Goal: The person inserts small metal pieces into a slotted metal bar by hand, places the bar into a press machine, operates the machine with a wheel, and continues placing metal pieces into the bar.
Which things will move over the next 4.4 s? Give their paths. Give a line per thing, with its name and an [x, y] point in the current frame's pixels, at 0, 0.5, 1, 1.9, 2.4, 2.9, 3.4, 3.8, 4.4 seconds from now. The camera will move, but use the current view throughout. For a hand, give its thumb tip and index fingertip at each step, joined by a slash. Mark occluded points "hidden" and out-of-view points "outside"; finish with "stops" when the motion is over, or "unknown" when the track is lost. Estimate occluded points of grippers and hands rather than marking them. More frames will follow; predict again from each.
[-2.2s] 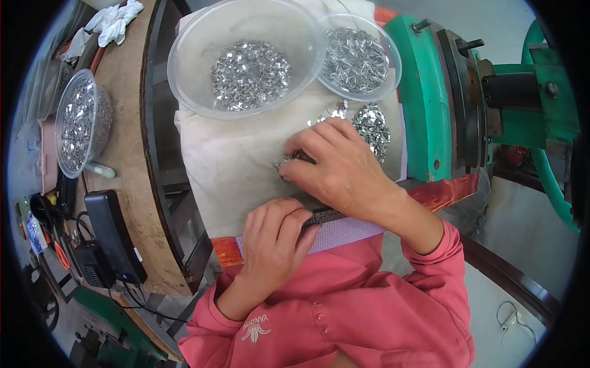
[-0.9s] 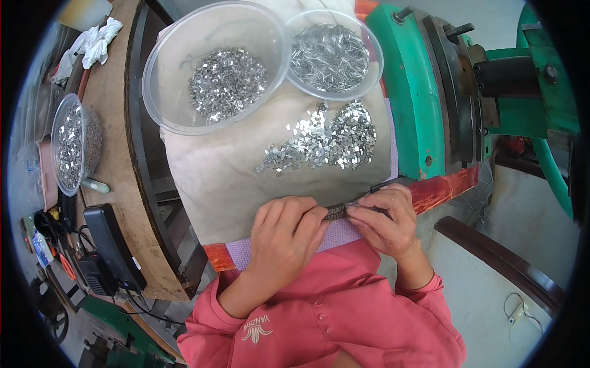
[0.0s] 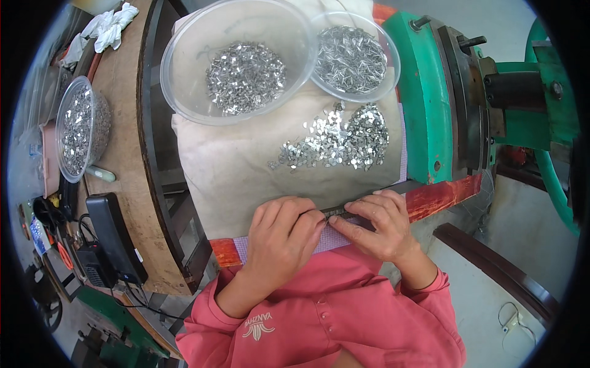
slotted dark metal bar: [334, 213] [323, 216] [316, 217] [320, 215] [326, 216] [329, 214] [325, 218] [319, 217] [317, 217]
right hand: [351, 230]/[335, 220] [343, 230]/[329, 219] [338, 231]/[324, 222] [302, 358]/[290, 350] outside outside outside [262, 349]/[247, 345] [332, 257]/[334, 246]

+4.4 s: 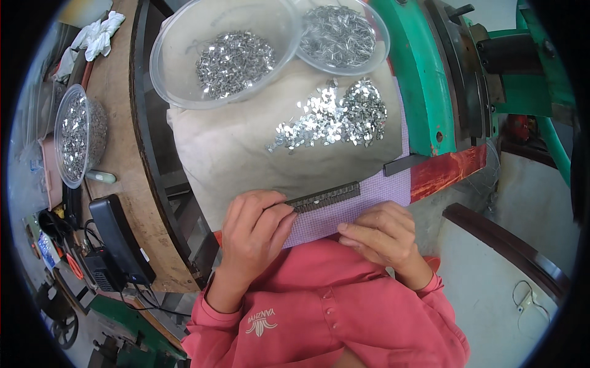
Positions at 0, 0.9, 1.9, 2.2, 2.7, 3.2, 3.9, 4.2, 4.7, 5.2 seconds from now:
left hand: [288, 217]/[285, 209] [295, 223]/[291, 206] [288, 213]/[285, 192] [288, 212]/[284, 190] [289, 211]/[285, 187] [269, 211]/[261, 194] [208, 295]/[209, 263] [311, 89]/[312, 67] [340, 32]/[333, 19] [329, 22]/[327, 21]
right hand: [339, 240]/[340, 228] [329, 218]/[326, 202] [385, 73]/[387, 60] [372, 36]/[369, 26] [362, 31]/[356, 26] [355, 25]/[353, 24] [347, 25]/[345, 24] [349, 25]/[345, 27] [356, 17]/[347, 25] [350, 18]/[331, 25]

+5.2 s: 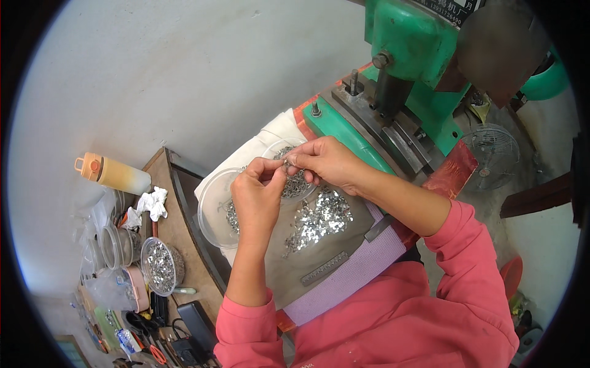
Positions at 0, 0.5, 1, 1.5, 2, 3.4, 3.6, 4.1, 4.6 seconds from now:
slotted dark metal bar: [324, 269] [324, 269] [324, 269] [324, 269] [324, 269] [320, 277] [318, 276] [312, 283] [312, 283]
small bunch of thin metal pins: [286, 164] [278, 162] [277, 162] [289, 166] hidden hidden hidden [308, 280] [306, 281]
left hand: [280, 167]/[280, 166] [274, 168]/[273, 166] [274, 164]/[274, 161] [270, 182]/[269, 174] [298, 273]/[294, 266] [321, 289]/[309, 283] [318, 291]/[306, 283] stops
right hand: [288, 158]/[284, 166] [279, 160]/[277, 167] [275, 155]/[275, 161] [288, 160]/[288, 167] [323, 255]/[323, 251] [330, 254]/[321, 252] [323, 262]/[319, 258] [312, 280]/[313, 275] [311, 283]/[311, 276]

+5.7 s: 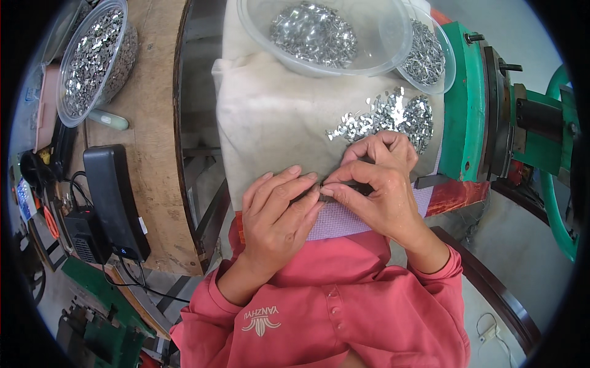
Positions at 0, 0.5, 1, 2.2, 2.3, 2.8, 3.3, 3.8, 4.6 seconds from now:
slotted dark metal bar: hidden [329, 194] [329, 195] [343, 177] [343, 175] [340, 165] [345, 182] [333, 186] [330, 192]
small bunch of thin metal pins: [321, 188] [333, 188] [334, 189] hidden hidden hidden hidden hidden hidden
right hand: [330, 195]/[332, 181] [339, 196]/[344, 183] [342, 197]/[347, 184] [366, 148]/[372, 140] [366, 146]/[370, 136] [352, 132]/[355, 121] [352, 159]/[367, 152] [348, 178]/[353, 169] [355, 194]/[362, 183]

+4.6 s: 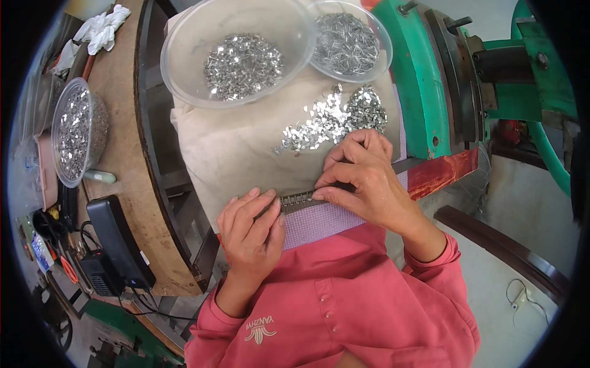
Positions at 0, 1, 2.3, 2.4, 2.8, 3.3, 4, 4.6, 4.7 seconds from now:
right hand: [322, 198]/[326, 186] [332, 197]/[334, 187] [332, 198]/[337, 188] [331, 198]/[336, 188] [335, 199]/[343, 188] [342, 193]/[345, 184] [308, 201]/[309, 191] [306, 197]/[308, 189] [329, 187]/[332, 181]

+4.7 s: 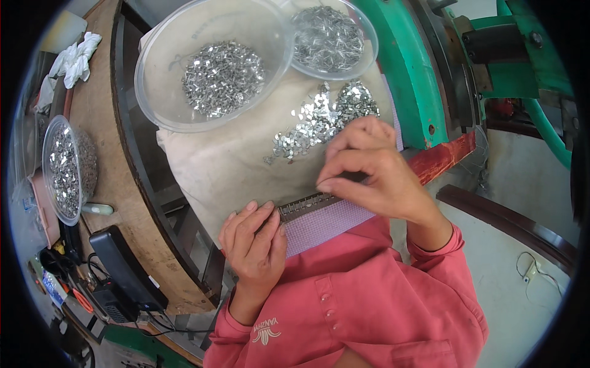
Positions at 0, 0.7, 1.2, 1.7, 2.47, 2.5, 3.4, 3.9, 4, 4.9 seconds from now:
slotted dark metal bar: [303, 205] [305, 205] [307, 205] [293, 209] [309, 204] [310, 204] [321, 200] [322, 198] [316, 202] [306, 204]
right hand: [327, 189]/[329, 183] [350, 190]/[351, 181] [338, 194]/[338, 183] [298, 207]/[298, 198] [320, 182]/[319, 171] [324, 182]/[323, 172] [349, 200]/[356, 189] [346, 204]/[350, 192] [342, 206]/[345, 196] [333, 208]/[326, 203]

